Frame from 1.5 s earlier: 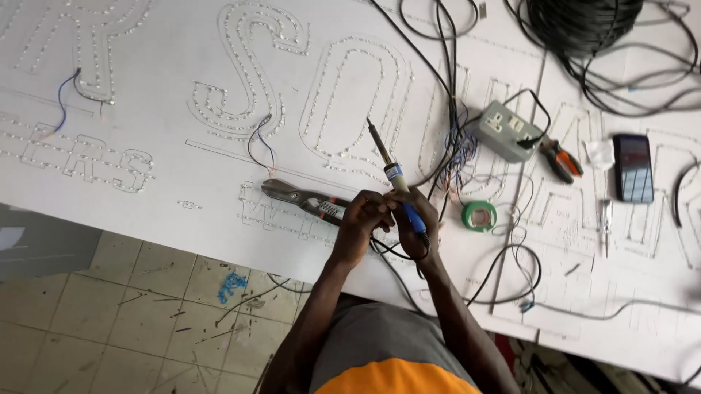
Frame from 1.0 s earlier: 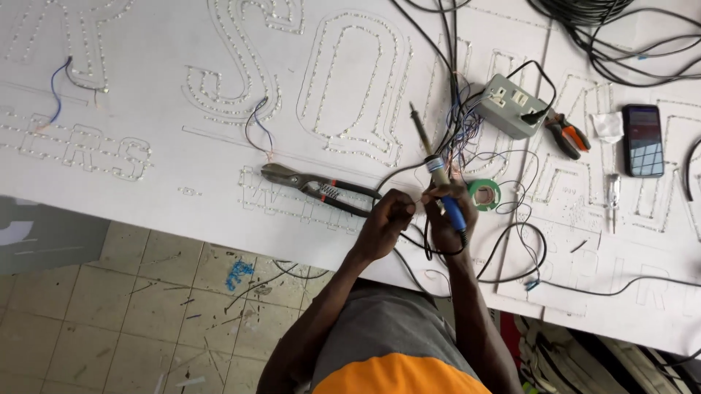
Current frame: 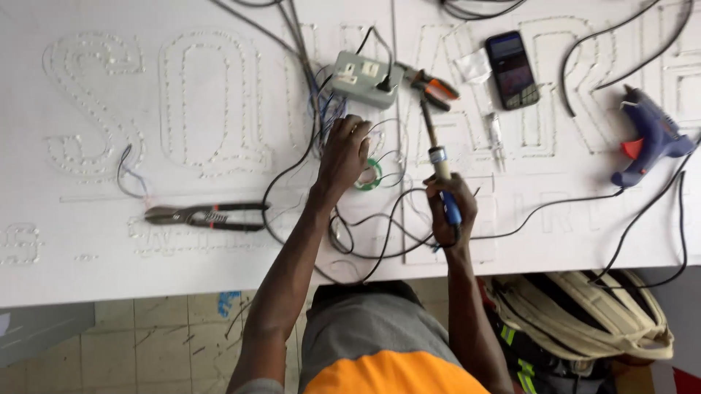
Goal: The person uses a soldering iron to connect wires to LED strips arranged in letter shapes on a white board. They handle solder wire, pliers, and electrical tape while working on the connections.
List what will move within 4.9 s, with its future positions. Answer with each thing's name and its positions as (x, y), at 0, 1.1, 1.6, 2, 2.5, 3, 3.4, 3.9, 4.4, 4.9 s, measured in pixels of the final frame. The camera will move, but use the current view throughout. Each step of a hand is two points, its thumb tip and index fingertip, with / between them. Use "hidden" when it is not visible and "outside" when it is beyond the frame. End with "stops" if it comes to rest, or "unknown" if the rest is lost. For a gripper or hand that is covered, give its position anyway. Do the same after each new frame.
blue-handled soldering iron: (439, 162) (309, 151) (253, 155) (252, 157) (251, 159) (249, 157) (249, 157) (249, 158) (248, 157) (258, 155)
left hand: (367, 140)/(371, 128) (198, 157)/(200, 154) (210, 155)/(209, 154) (207, 156)/(207, 156) (207, 155)/(207, 157) (212, 157)/(212, 157) (211, 159)/(212, 159) (211, 159)/(211, 160) (214, 160)/(213, 161) (216, 161)/(212, 162)
right hand: (430, 185)/(428, 189) (329, 161)/(321, 143) (257, 157)/(259, 150) (260, 159)/(262, 154) (261, 163)/(261, 157) (259, 161)/(258, 155) (257, 160)/(257, 155) (258, 161)/(258, 155) (256, 160)/(257, 154) (271, 156)/(269, 151)

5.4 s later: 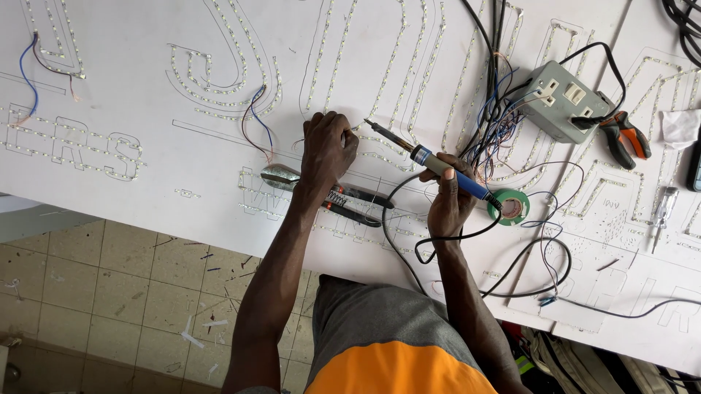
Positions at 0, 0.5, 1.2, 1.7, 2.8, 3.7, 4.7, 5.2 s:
blue-handled soldering iron: (427, 160) (434, 162) (449, 168) (454, 165) (588, 192) outside (548, 228) (517, 190)
left hand: (348, 136)/(348, 138) (346, 135)/(348, 138) (347, 134)/(347, 136) (348, 134)/(348, 134) (588, 231)/(574, 231) outside/(693, 270) (506, 247)/(509, 242) (397, 202)/(400, 204)
right hand: (452, 169)/(441, 155) (461, 174)/(448, 158) (479, 183)/(465, 165) (480, 181)/(468, 163) (552, 230)/(593, 203) outside (528, 271)/(526, 244) (482, 219)/(487, 220)

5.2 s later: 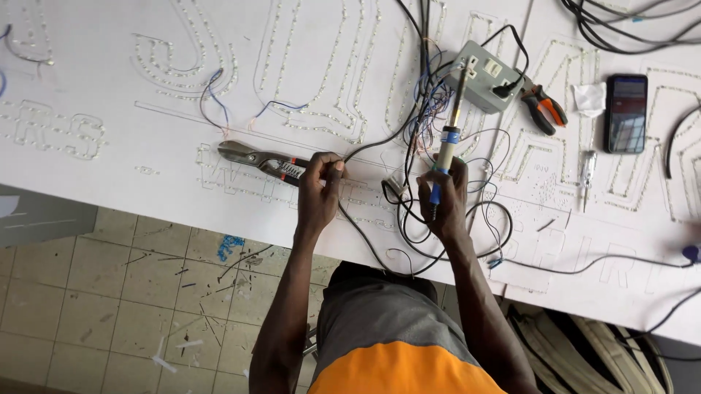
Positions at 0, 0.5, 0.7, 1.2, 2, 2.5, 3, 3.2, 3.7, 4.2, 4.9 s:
blue-handled soldering iron: (447, 148) (444, 155) (442, 144) (470, 115) (514, 120) (499, 100) (432, 82) (417, 84) (368, 75) (375, 83) (372, 123)
short black wire: hidden hidden hidden hidden hidden (397, 67) (384, 100) hidden hidden hidden (261, 130)
left hand: (340, 163)/(343, 165) (354, 158)/(356, 158) (359, 171)/(362, 168) (361, 119)/(365, 117) (447, 90)/(448, 90) (396, 55)/(400, 52) (361, 73)/(374, 68) (352, 80)/(354, 66) (305, 81)/(303, 66) (257, 90)/(260, 82) (298, 110)/(301, 107)
right hand: (420, 179)/(424, 178) (418, 187)/(425, 184) (421, 179)/(421, 174) (469, 156)/(484, 123) (500, 158)/(520, 131) (492, 143)/(505, 112) (391, 131)/(408, 116) (373, 126)/(395, 119) (335, 120)/(351, 115) (367, 121)/(365, 106) (396, 133)/(389, 122)

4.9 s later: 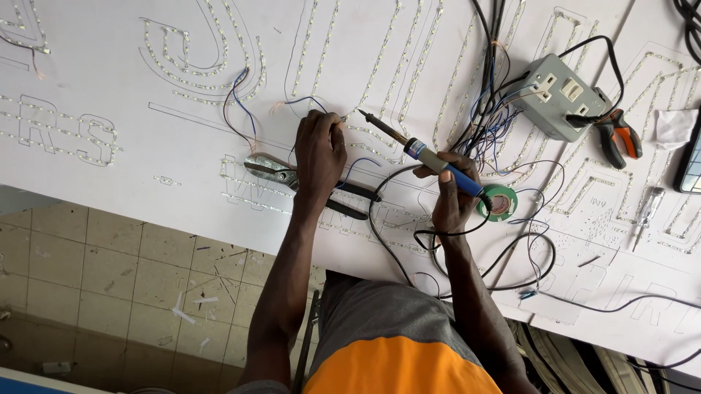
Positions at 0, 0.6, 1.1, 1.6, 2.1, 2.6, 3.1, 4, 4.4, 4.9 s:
blue-handled soldering iron: (423, 154) (409, 152) (408, 153) (408, 152) (408, 152) (410, 151) (416, 150) (428, 151) (487, 151) (587, 190)
short black wire: (294, 148) (294, 147) (294, 146) (294, 146) (296, 147) (296, 146) (297, 145) (298, 146) (311, 130) (311, 130)
short blue wire: (360, 160) (360, 160) (360, 160) (360, 160) (360, 160) (360, 160) (360, 160) (360, 160) (377, 159) hidden
left hand: (335, 125)/(340, 123) (335, 123)/(339, 123) (336, 124)/(340, 124) (335, 125)/(339, 124) (337, 124)/(340, 123) (337, 125)/(340, 125) (337, 126)/(341, 126) (342, 132)/(343, 127) (367, 157)/(367, 161) (536, 135)/(509, 82)
right hand: (451, 172)/(442, 154) (429, 166)/(422, 152) (429, 167)/(422, 153) (429, 167)/(422, 153) (433, 166)/(424, 153) (434, 166)/(425, 152) (443, 167)/(434, 153) (451, 171)/(442, 153) (512, 181)/(507, 155) (592, 233)/(595, 207)

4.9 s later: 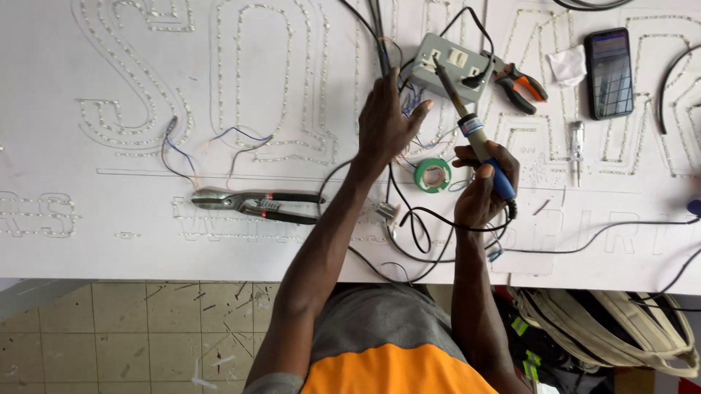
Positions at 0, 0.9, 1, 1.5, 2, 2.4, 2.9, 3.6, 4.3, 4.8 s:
blue-handled soldering iron: (474, 134) (522, 141) (524, 142) (528, 142) (528, 139) (440, 165) (438, 198) (120, 384) (72, 322) (265, 138)
orange solder spool: (387, 212) (387, 212) (387, 212) (387, 212) (387, 212) (377, 216) (362, 222) outside (78, 354) (283, 163)
bundle of short blue and black wires: (412, 107) (407, 108) (407, 109) (408, 100) (313, 104) hidden hidden outside (87, 333) (259, 151)
left hand: (430, 102)/(394, 65) (402, 130)/(407, 106) (401, 127)/(404, 112) (417, 124)/(425, 111) (297, 97)/(297, 85) (391, 210)/(357, 183) (379, 219)/(357, 200) outside/(124, 384) (55, 347)/(89, 319) (267, 155)/(273, 147)
right hand: (488, 169)/(490, 147) (549, 173)/(536, 147) (550, 176)/(538, 149) (554, 174)/(541, 147) (540, 181)/(536, 151) (439, 207)/(428, 190) (440, 239)/(426, 222) outside (128, 352)/(105, 323) (356, 180)/(355, 134)

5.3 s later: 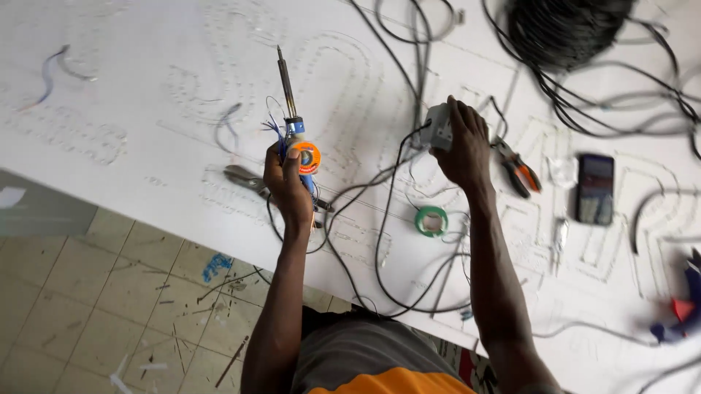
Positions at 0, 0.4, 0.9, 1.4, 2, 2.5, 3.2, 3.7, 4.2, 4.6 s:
blue-handled soldering iron: (295, 130) (53, 180) outside outside outside outside outside outside outside outside
grey power socket box: (447, 127) (213, 169) (4, 152) (22, 77) outside (2, 32) stops
orange solder spool: (305, 158) (73, 222) outside outside outside outside outside outside outside outside
bundle of short blue and black wires: (283, 144) (37, 207) outside outside outside outside outside outside outside outside
left hand: (292, 150)/(294, 146) (43, 217)/(68, 195) outside outside outside outside outside outside outside outside
right hand: (433, 155)/(451, 99) (225, 190)/(186, 143) (40, 166)/outside (32, 80)/outside outside outside outside outside outside outside

